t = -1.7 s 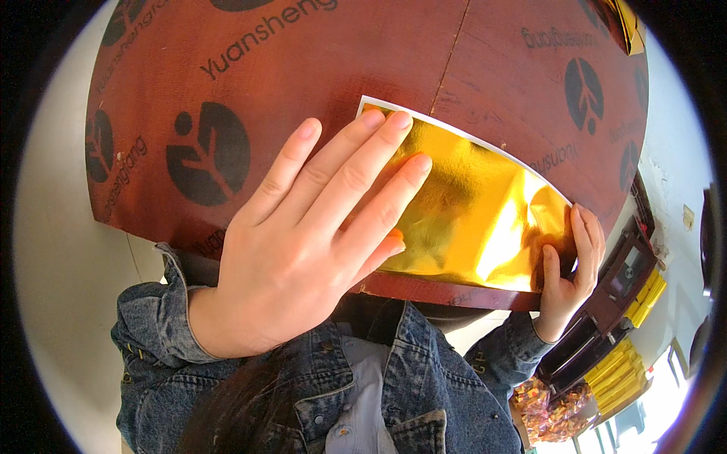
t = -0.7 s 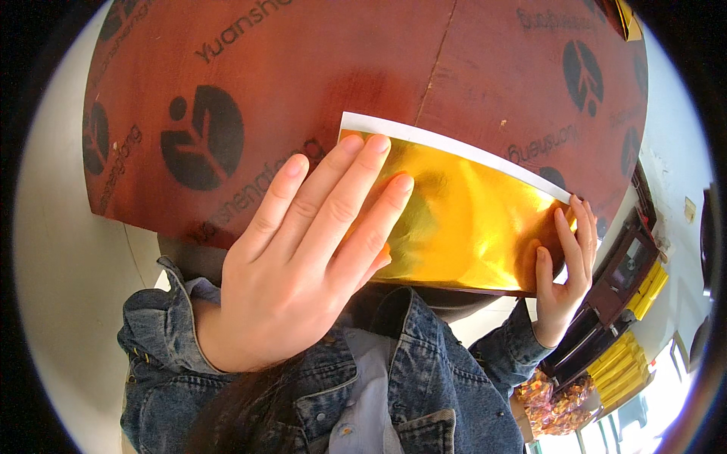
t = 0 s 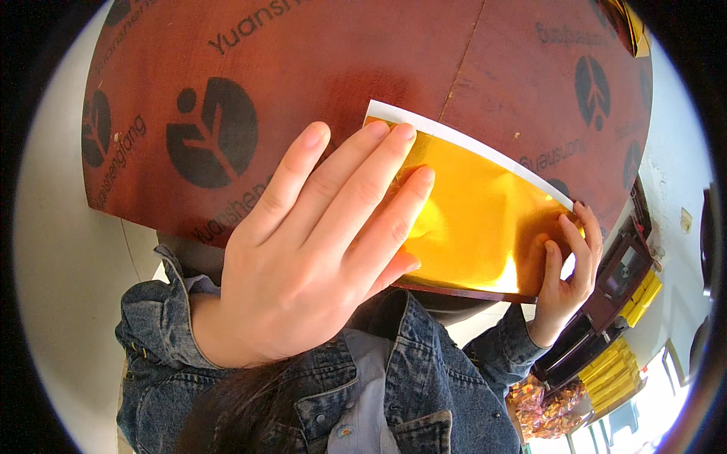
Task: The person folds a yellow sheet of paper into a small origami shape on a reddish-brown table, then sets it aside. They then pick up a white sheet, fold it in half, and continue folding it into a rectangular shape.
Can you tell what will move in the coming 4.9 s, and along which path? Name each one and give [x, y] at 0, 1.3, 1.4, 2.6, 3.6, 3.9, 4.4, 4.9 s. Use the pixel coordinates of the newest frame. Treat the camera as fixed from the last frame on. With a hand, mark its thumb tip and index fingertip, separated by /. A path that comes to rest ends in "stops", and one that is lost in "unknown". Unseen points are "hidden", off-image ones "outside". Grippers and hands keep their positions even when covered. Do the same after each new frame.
gold foil paper sheet with white backing: [468, 213] [472, 214] [473, 214] [480, 205] [468, 200] [466, 185] [472, 195] [460, 186]
left hand: [388, 253]/[416, 173] [389, 262]/[424, 176] [389, 260]/[425, 174] [385, 233]/[423, 131] [384, 225]/[404, 133] [401, 207]/[409, 122] [398, 218]/[423, 135] [373, 214]/[406, 125]
right hand: [549, 239]/[563, 214] [571, 226]/[578, 217] [571, 226]/[579, 217] [578, 216]/[587, 214] [552, 231]/[562, 206] [527, 228]/[555, 187] [537, 231]/[559, 192] [531, 223]/[566, 180]

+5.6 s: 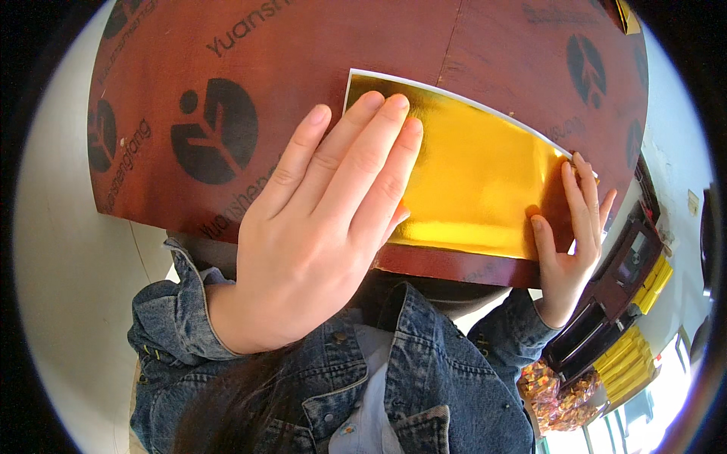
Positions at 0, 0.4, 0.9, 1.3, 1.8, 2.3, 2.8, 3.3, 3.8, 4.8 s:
gold foil paper sheet with white backing: [460, 177] [457, 181] [471, 179] [464, 173] [463, 172] [463, 169] [466, 164] [460, 168] [471, 164] [467, 172]
left hand: [380, 212]/[412, 129] [383, 217]/[413, 134] [401, 212]/[432, 115] [404, 201]/[437, 110] [407, 205]/[432, 114] [408, 198]/[431, 109] [412, 194]/[430, 104] [404, 196]/[424, 107] [411, 191]/[432, 98] [413, 204]/[424, 109]

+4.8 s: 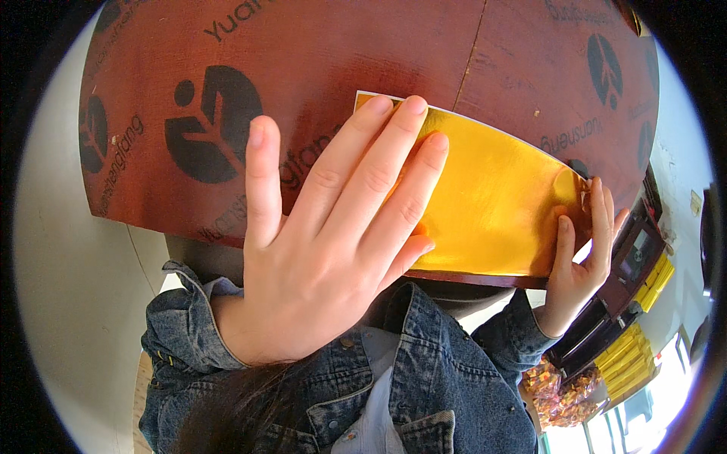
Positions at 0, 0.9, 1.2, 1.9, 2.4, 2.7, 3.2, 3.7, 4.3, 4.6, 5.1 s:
gold foil paper sheet with white backing: [470, 197] [472, 195] [475, 189] [482, 186] [474, 193] [474, 189] [462, 198] [467, 198] [467, 197] stops
left hand: [416, 235]/[429, 141] [406, 235]/[432, 136] [410, 229]/[438, 128] [422, 224]/[435, 122] [418, 228]/[423, 136] [425, 227]/[429, 132] [400, 227]/[418, 149] [414, 228]/[424, 144] [407, 225]/[420, 143] stops
right hand: [568, 213]/[589, 180] [569, 209]/[587, 176] [571, 207]/[589, 173] [573, 208]/[599, 172] [567, 212]/[603, 178] [567, 213]/[604, 176] [560, 215]/[600, 177] [562, 215]/[610, 179] [559, 211]/[616, 177] stops

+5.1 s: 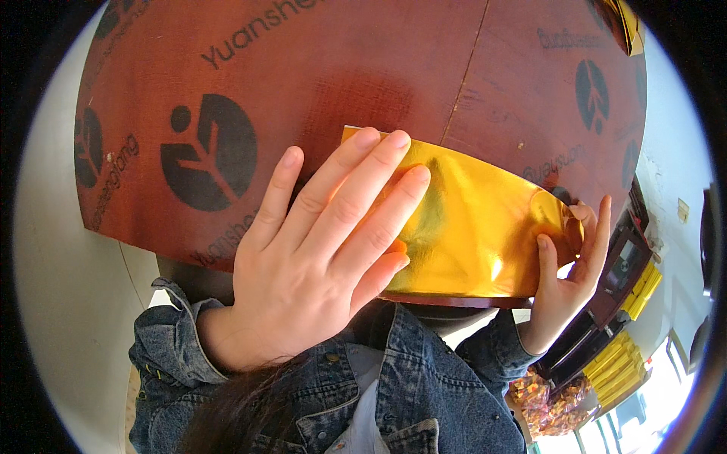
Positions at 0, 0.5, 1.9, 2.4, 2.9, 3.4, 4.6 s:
left hand: [392, 253]/[411, 176] [391, 248]/[416, 167] [398, 252]/[411, 174] [412, 279]/[404, 190] [387, 243]/[411, 167] [387, 249]/[408, 168] [393, 250]/[401, 168]
right hand: [544, 234]/[602, 196] [544, 233]/[606, 198] [544, 241]/[607, 207] [546, 243]/[611, 212] [548, 243]/[616, 214] [550, 244]/[616, 214] [544, 243]/[616, 206]

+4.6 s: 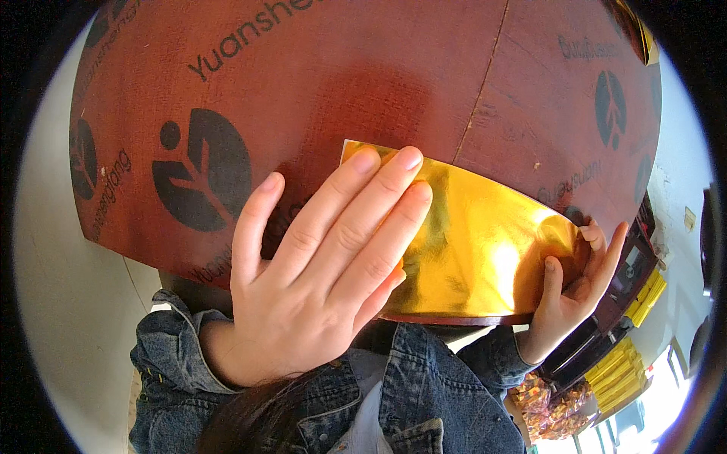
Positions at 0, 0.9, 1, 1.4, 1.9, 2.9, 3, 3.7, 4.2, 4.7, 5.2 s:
gold foil paper sheet with white backing: [457, 242] [453, 242] [453, 244] [453, 242] [456, 245] [458, 243] [460, 244] [466, 241] [461, 251] [440, 250] [463, 251]
left hand: [394, 267]/[403, 189] [388, 266]/[399, 188] [386, 265]/[398, 189] [391, 266]/[397, 189] [389, 267]/[400, 189] [393, 264]/[400, 192] [392, 263]/[399, 192] [396, 261]/[404, 186] [383, 266]/[386, 180] unknown
right hand: [545, 256]/[619, 222] [543, 258]/[616, 221] [542, 259]/[615, 221] [544, 257]/[617, 217] [550, 257]/[620, 221] [548, 261]/[619, 220] [549, 263]/[619, 222] [548, 255]/[620, 222] [551, 267]/[575, 237] stops

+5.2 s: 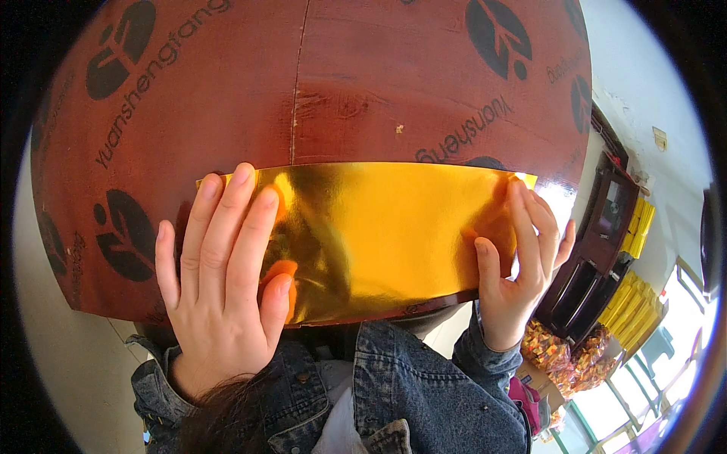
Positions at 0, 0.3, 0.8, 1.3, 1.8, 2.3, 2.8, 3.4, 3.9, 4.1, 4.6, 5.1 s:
gold foil paper sheet with white backing: [361, 239] [366, 237] [365, 239] [374, 232] [375, 234] [372, 236] [368, 238] [376, 230] [372, 233] [371, 237] stops
left hand: [271, 272]/[253, 195] [275, 273]/[267, 193] [277, 270]/[268, 202] [287, 265]/[273, 192] [284, 265]/[272, 192] [280, 270]/[268, 196] unknown
right hand: [478, 233]/[504, 189] [487, 228]/[510, 181] [485, 234]/[505, 191] [490, 230]/[509, 186] [489, 229]/[502, 190] [488, 230]/[503, 190] [491, 232]/[506, 194] [489, 230]/[494, 184] [477, 228]/[483, 187] [472, 235]/[485, 192] [471, 238]/[484, 197] [450, 250]/[484, 196]

